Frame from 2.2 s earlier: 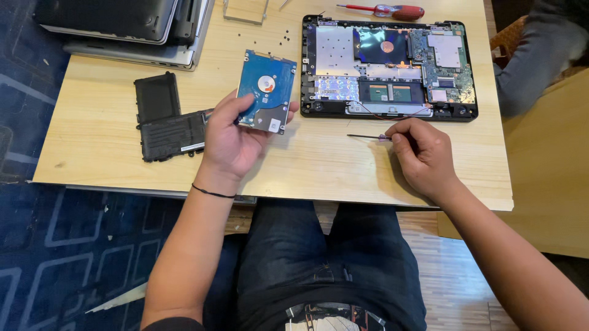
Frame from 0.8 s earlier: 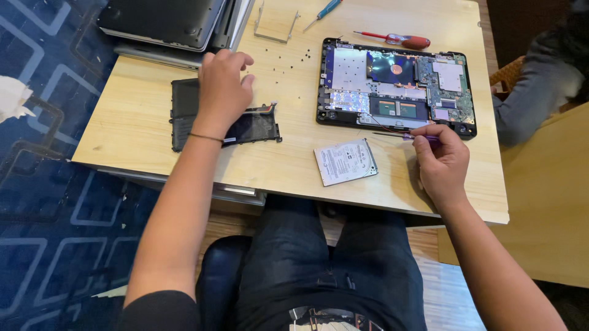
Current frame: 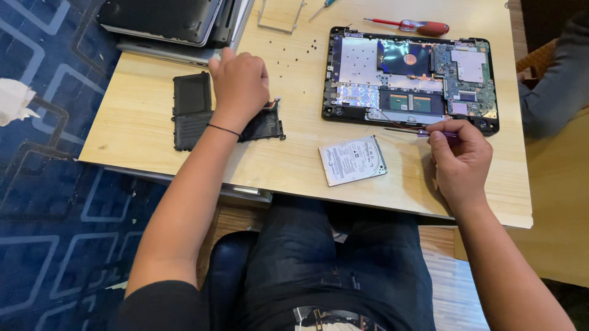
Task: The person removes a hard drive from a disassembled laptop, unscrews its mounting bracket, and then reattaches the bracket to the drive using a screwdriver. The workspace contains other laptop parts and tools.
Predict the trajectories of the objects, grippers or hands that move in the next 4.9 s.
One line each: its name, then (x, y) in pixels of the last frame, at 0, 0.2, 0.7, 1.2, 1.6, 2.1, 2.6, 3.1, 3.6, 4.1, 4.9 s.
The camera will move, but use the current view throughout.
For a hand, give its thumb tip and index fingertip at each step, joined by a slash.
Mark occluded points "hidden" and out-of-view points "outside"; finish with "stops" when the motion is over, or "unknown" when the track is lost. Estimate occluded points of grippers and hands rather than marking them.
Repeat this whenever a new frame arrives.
2.5-inch hard drive: (352, 160) (352, 160) (352, 160) (354, 161) (350, 161) (348, 162) (345, 161) (346, 160) (345, 159) (336, 160) (336, 160)
small purple screwdriver: (421, 132) (421, 132) (416, 136) (385, 134) (368, 134) (366, 136) (349, 130) (352, 132) (346, 132) (352, 128) (337, 130)
left hand: (250, 80)/(260, 91) (283, 89)/(291, 101) (318, 87)/(314, 97) (342, 183)/(330, 138) (343, 188)/(334, 145) (341, 188)/(334, 145) (340, 186)/(336, 145) (340, 187)/(336, 143) (340, 189)/(335, 136) (354, 126)/(358, 123) (355, 134)/(354, 135)
right hand: (435, 131)/(433, 130) (435, 133)/(432, 130) (437, 129)/(427, 133) (395, 126)/(392, 130) (373, 123)/(374, 129) (370, 125)/(371, 130) (351, 113)/(364, 122) (364, 127)/(358, 131) (351, 128)/(346, 123) (366, 124)/(355, 119) (362, 130)/(349, 135)

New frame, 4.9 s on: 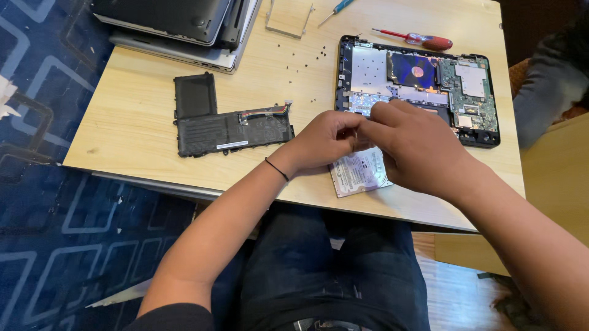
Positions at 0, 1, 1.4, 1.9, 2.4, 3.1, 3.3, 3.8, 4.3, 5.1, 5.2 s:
small purple screwdriver: (357, 140) (360, 145) (364, 142) (359, 145) (360, 145) (373, 138) (381, 134) (401, 153) (412, 165) (372, 171) (375, 168)
left hand: (374, 143)/(373, 145) (371, 154)/(352, 144) (365, 149)/(372, 137) (368, 157)/(353, 145) (359, 153)/(349, 140) (352, 132)/(360, 128) (345, 126)/(352, 127) (346, 129)/(348, 146) (325, 125)/(326, 127) (314, 99)/(309, 97) (317, 79)/(313, 85)
right hand: (384, 141)/(372, 145) (372, 133)/(377, 134) (375, 138)/(345, 122) (359, 141)/(361, 136) (360, 153)/(361, 134) (381, 143)/(384, 142) (393, 141)/(387, 136) (406, 157)/(405, 156) (417, 166)/(413, 165) (385, 172)/(373, 168) (389, 169)/(378, 165)

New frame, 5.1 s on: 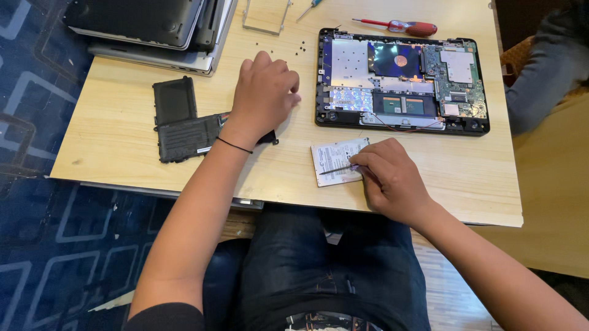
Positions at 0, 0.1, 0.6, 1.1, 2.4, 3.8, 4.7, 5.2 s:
small purple screwdriver: (352, 166) (354, 164) (373, 175) (361, 177) (353, 177) (345, 178) (361, 162) (354, 167)
left hand: (294, 96)/(287, 94) (292, 76)/(288, 83) (334, 187)/(344, 149) (333, 191)/(340, 139) (334, 188)/(338, 147) (333, 187)/(338, 151) (357, 182)/(355, 172) (356, 179)/(348, 173)
right hand: (365, 166)/(352, 163) (367, 163)/(356, 160) (380, 174)/(381, 175) (366, 176)/(367, 177) (358, 174)/(380, 180) (386, 177)/(353, 173) (359, 161)/(374, 160) (360, 173)/(357, 164)

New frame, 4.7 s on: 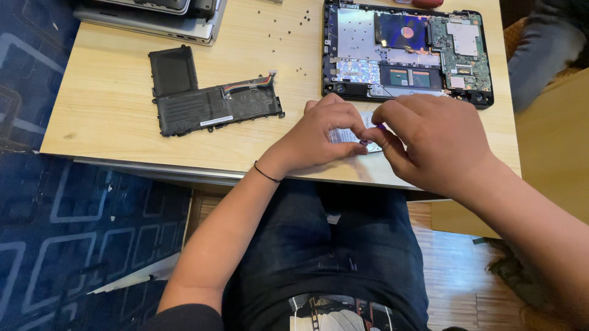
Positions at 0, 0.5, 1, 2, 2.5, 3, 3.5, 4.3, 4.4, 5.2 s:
2.5-inch hard drive: (353, 135) (349, 139) (348, 138) (342, 136) (343, 137) (351, 139) (357, 135) (356, 135) (350, 136) (350, 136)
small purple screwdriver: (374, 131) (367, 136) (364, 137) (359, 134) (362, 136) (366, 137) (390, 126) (395, 134) (395, 131) (354, 104)
left hand: (368, 152)/(366, 143) (368, 149)/(360, 143) (370, 149)/(356, 141) (370, 151)/(358, 135) (369, 149)/(368, 130) (348, 144)/(363, 130) (346, 152)/(372, 138) (353, 145)/(378, 115) (345, 134)/(365, 86) (297, 77)/(305, 62)
right hand: (373, 129)/(388, 128) (374, 142)/(371, 132) (368, 147)/(366, 133) (363, 144)/(373, 134) (378, 147)/(366, 134) (391, 138)/(367, 128) (409, 125)/(395, 122) (399, 132)/(402, 128) (406, 124)/(402, 120) (365, 91)/(360, 96)

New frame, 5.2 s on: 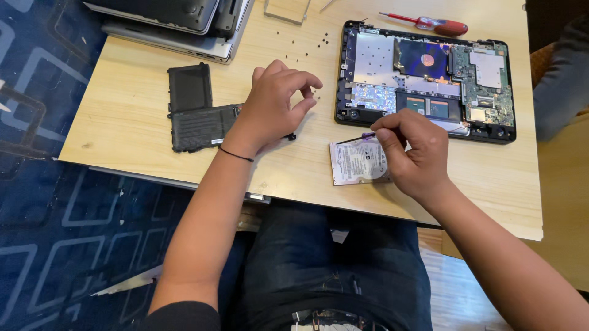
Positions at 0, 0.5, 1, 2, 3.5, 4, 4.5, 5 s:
2.5-inch hard drive: (361, 161) (361, 161) (361, 161) (357, 162) (355, 164) (347, 164) (350, 161) (354, 150)
small purple screwdriver: (366, 136) (352, 134) (350, 134) (336, 140) hidden hidden hidden hidden
left hand: (311, 103)/(320, 90) (334, 184)/(333, 131) (335, 190)/(333, 121) (335, 192)/(330, 120) (334, 155)/(324, 134) (320, 127)/(323, 129) (330, 125)/(330, 124) (349, 143)/(345, 127)
right hand: (378, 124)/(373, 128) (358, 123)/(358, 127) (355, 123)/(354, 125) (350, 132)/(347, 132) (372, 138)/(339, 131) (364, 143)/(324, 117) (327, 123)/(347, 104) (363, 117)/(344, 122)

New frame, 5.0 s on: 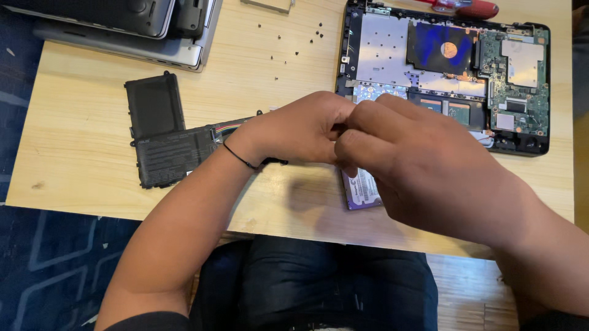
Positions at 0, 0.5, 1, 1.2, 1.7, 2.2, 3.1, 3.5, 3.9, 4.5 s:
2.5-inch hard drive: (362, 187) (375, 187) (383, 187) (380, 185) (384, 190) (382, 188) (382, 188) (382, 188) (382, 188) (361, 180)
small purple screwdriver: hidden (354, 148) (357, 146) (359, 146) (361, 146) (363, 145) (389, 192) (365, 204) (363, 204) hidden
left hand: (355, 173)/(350, 155) (355, 169)/(347, 154) (364, 163)/(350, 154) (360, 167)/(344, 145) (356, 158)/(344, 158) (353, 161)/(349, 136) (324, 152)/(319, 159) (315, 120)/(309, 123) (312, 103)/(306, 106) (351, 176)/(358, 167)
right hand: (375, 151)/(350, 160) (374, 139)/(366, 145) (373, 144)/(367, 137) (369, 140)/(367, 142) (383, 147)/(335, 153) (392, 131)/(366, 138) (382, 171)/(424, 173) (358, 192)/(377, 195) (357, 192)/(374, 195) (387, 205)/(386, 211)

